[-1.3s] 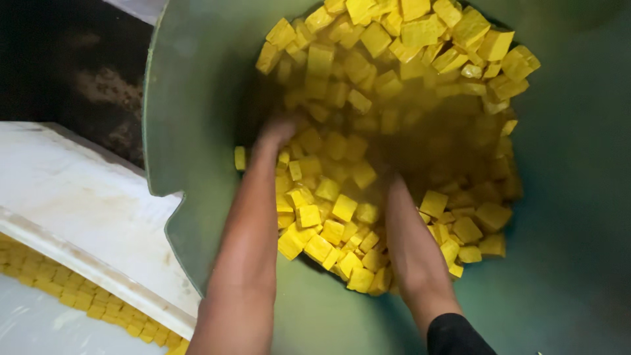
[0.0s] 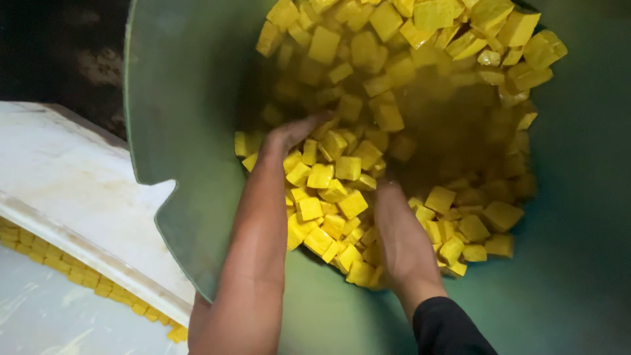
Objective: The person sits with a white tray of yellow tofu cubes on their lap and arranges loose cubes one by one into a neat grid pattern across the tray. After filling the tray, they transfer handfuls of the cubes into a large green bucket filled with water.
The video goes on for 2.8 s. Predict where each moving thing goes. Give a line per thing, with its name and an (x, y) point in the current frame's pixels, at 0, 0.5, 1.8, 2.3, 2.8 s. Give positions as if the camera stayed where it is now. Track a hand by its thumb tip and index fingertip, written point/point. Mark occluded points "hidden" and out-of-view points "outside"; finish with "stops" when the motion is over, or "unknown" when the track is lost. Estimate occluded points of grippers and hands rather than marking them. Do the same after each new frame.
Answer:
handful of yellow tofu cubes: (332, 173) (346, 166) (126, 233) (110, 213) (110, 213)
left hand: (343, 107)/(334, 119) (362, 109)/(351, 113) (25, 262)/(72, 244) (40, 295)/(81, 283) unknown
right hand: (378, 110)/(357, 108) (380, 104)/(353, 103) (36, 234)/(48, 256) (32, 216)/(63, 216) outside

